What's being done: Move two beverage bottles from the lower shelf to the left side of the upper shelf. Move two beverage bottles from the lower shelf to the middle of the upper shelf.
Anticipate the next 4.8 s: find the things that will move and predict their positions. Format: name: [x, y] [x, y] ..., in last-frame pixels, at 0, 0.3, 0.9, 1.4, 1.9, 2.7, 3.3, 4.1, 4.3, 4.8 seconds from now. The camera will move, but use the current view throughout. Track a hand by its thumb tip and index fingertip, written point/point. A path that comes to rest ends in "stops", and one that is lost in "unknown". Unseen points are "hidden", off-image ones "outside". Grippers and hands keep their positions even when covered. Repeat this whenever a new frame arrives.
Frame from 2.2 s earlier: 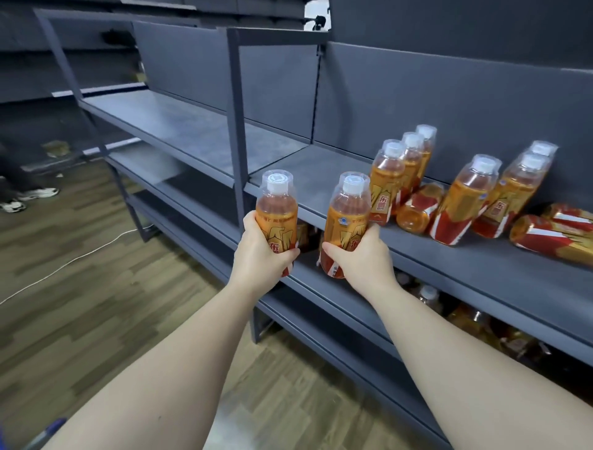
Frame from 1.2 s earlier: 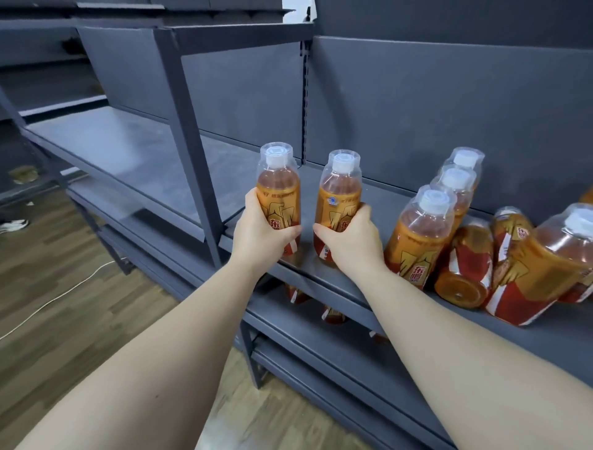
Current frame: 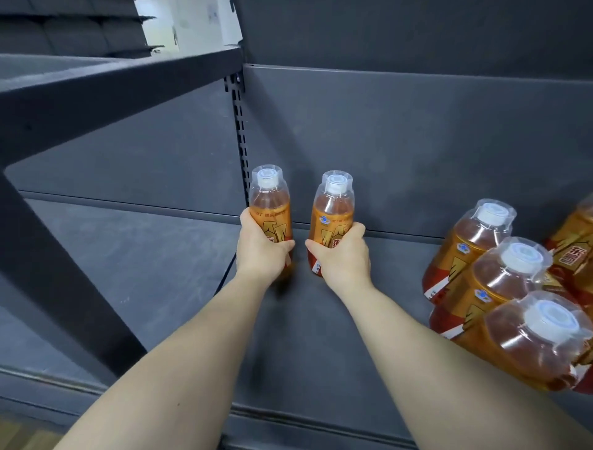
orange drink bottle: [271, 219] [271, 208] [268, 198] stops
orange drink bottle: [331, 223] [326, 210] [316, 200] stops
left hand: [293, 238]/[261, 210] [288, 231]/[260, 202] [286, 219]/[258, 193] [284, 219]/[258, 190] [284, 220]/[259, 191] [287, 223]/[251, 198] [284, 235]/[262, 223] [338, 393]/[308, 341] [360, 435]/[326, 377] [494, 437]/[450, 375]
right hand: [308, 238]/[342, 232] [303, 227]/[335, 221] [294, 217]/[325, 212] [292, 218]/[324, 212] [292, 220]/[325, 214] [284, 222]/[328, 210] [300, 240]/[333, 232] [372, 413]/[376, 351] outside/[407, 390] outside/[557, 421]

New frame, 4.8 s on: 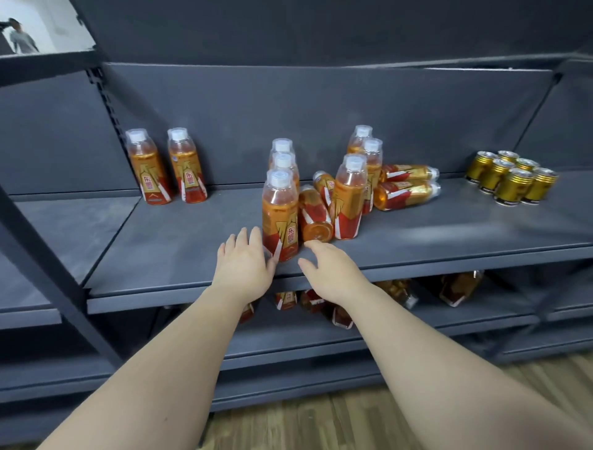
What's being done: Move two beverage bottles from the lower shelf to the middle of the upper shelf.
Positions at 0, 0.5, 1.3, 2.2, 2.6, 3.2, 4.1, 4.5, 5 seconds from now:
orange drink bottle: [280, 215] [280, 212] [242, 208] [236, 199] [236, 199] [221, 195] [143, 181] stops
orange drink bottle: [284, 169] [284, 169] [284, 169] [280, 193] [282, 192] [265, 189] [183, 174] stops
left hand: [276, 252]/[258, 233] [298, 240]/[261, 204] [254, 216]/[228, 194] [245, 210]/[224, 183] [245, 211]/[223, 184] [228, 202]/[206, 176] [148, 188]/[125, 170] [158, 186]/[127, 172] [155, 186]/[129, 172]
right hand: [300, 257]/[305, 237] [305, 243]/[313, 223] [282, 215]/[299, 195] [269, 197]/[299, 180] [269, 197]/[297, 182] [250, 192]/[278, 177] [170, 179]/[198, 166] [173, 188]/[198, 173] [169, 185]/[196, 172]

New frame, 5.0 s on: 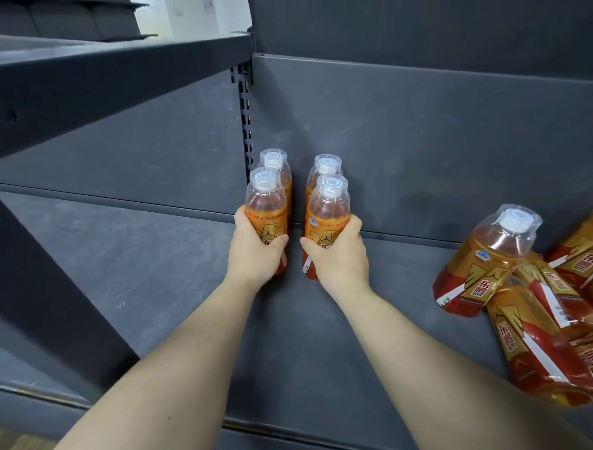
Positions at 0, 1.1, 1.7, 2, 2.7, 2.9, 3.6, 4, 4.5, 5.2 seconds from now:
orange drink bottle: [533, 343] [533, 343] [533, 343] [533, 343] [533, 343] [533, 343] [533, 343] [533, 343] [542, 332] [522, 326]
left hand: [283, 233]/[254, 207] [289, 231]/[257, 208] [291, 236]/[249, 203] [285, 244]/[235, 219] [316, 288]/[282, 265] [359, 311]/[313, 282] outside/[541, 347] outside/[576, 337] outside/[540, 307] outside/[540, 304]
right hand: [304, 236]/[340, 219] [301, 236]/[337, 219] [298, 239]/[338, 217] [298, 254]/[349, 229] [344, 318]/[373, 277] [389, 349]/[406, 296] outside outside outside outside

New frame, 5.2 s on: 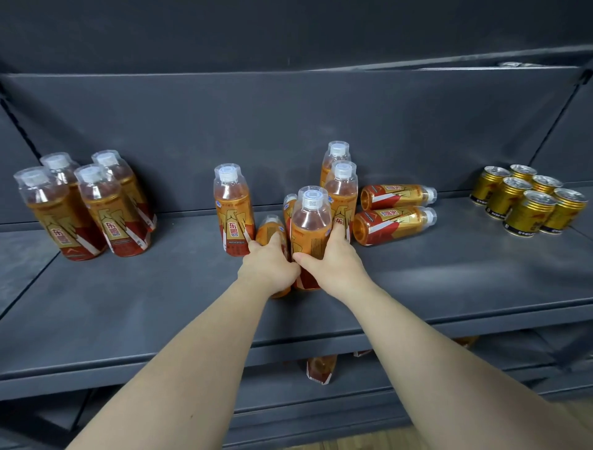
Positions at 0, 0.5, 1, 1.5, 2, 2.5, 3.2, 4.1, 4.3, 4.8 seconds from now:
orange drink bottle: [273, 251] [264, 267] [261, 262] [248, 244] [237, 250] [237, 250] [237, 249] [202, 253] [144, 260] [39, 244]
orange drink bottle: [310, 237] [315, 240] [314, 239] [301, 241] [291, 242] [288, 242] [285, 243] [265, 245] [222, 247] [126, 240]
left hand: [298, 261]/[278, 232] [279, 275]/[254, 238] [275, 259]/[247, 235] [255, 254]/[229, 219] [240, 273]/[222, 231] [250, 272]/[223, 239] [248, 273]/[224, 240] [222, 273]/[187, 238] [167, 279]/[126, 246] [62, 263]/[25, 234]
right hand: [296, 253]/[327, 223] [297, 254]/[332, 223] [297, 252]/[332, 221] [284, 251]/[319, 226] [271, 261]/[309, 226] [272, 266]/[302, 229] [270, 271]/[304, 230] [249, 267]/[276, 230] [204, 268]/[233, 230] [108, 258]/[141, 225]

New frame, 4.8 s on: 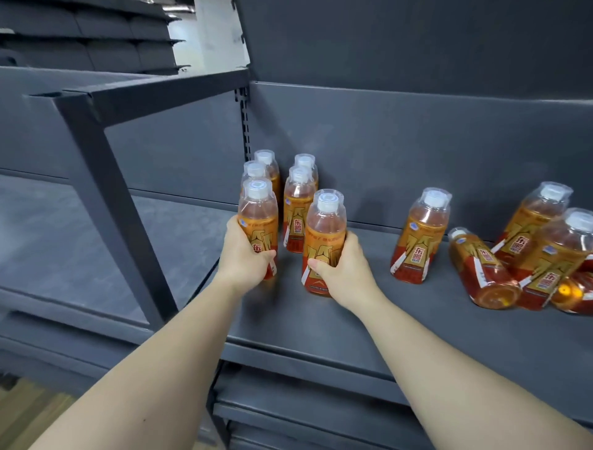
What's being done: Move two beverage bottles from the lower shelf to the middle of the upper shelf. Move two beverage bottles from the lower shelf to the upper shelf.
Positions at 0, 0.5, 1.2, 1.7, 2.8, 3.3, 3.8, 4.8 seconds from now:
orange drink bottle: [258, 229] [247, 221] stops
orange drink bottle: [324, 242] [306, 233] [296, 228] stops
left hand: [271, 250]/[249, 218] [259, 240]/[241, 211] [260, 241]/[242, 210] [262, 239]/[245, 207] [264, 243]/[241, 211] [268, 246]/[234, 215] [276, 264]/[253, 246] [494, 349]/[461, 298]
right hand: [309, 256]/[334, 230] [292, 244]/[317, 222] [281, 240]/[308, 219] [281, 242]/[308, 219] [281, 245]/[308, 219] [276, 250]/[309, 225] [322, 282]/[337, 258] [522, 352]/[528, 313]

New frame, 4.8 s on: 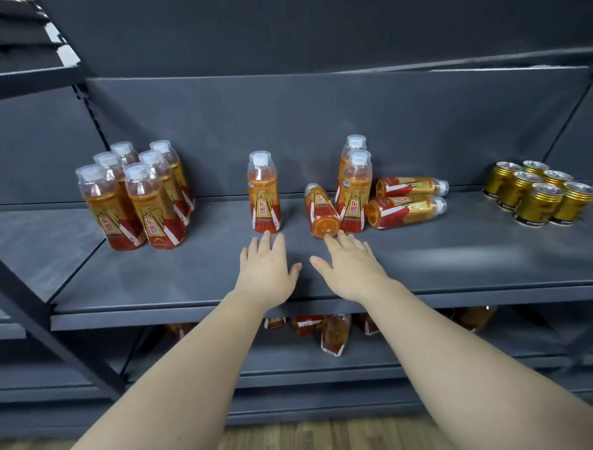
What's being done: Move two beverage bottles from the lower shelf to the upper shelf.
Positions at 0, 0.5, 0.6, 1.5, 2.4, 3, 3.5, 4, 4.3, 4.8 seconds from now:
orange drink bottle: [263, 192] [263, 192] [263, 192] [264, 191] [259, 188] [243, 192] [242, 192] [245, 194] [237, 203] [205, 226]
orange drink bottle: [321, 211] [321, 211] [321, 211] [313, 204] [304, 202] [292, 195] [296, 197] [294, 197] [290, 202] [260, 223]
left hand: [299, 259]/[280, 230] [296, 235]/[280, 215] [291, 230]/[277, 215] [278, 205]/[251, 187] [275, 194]/[250, 181] [261, 196]/[232, 184] [261, 205]/[230, 185] [261, 206]/[233, 186] [257, 211]/[223, 191] [229, 238]/[189, 209]
right hand: [311, 255]/[326, 231] [311, 230]/[324, 211] [305, 225]/[318, 207] [293, 205]/[306, 185] [288, 198]/[311, 171] [274, 198]/[303, 170] [276, 210]/[304, 190] [274, 208]/[301, 191] [269, 213]/[297, 196] [238, 236]/[269, 212]

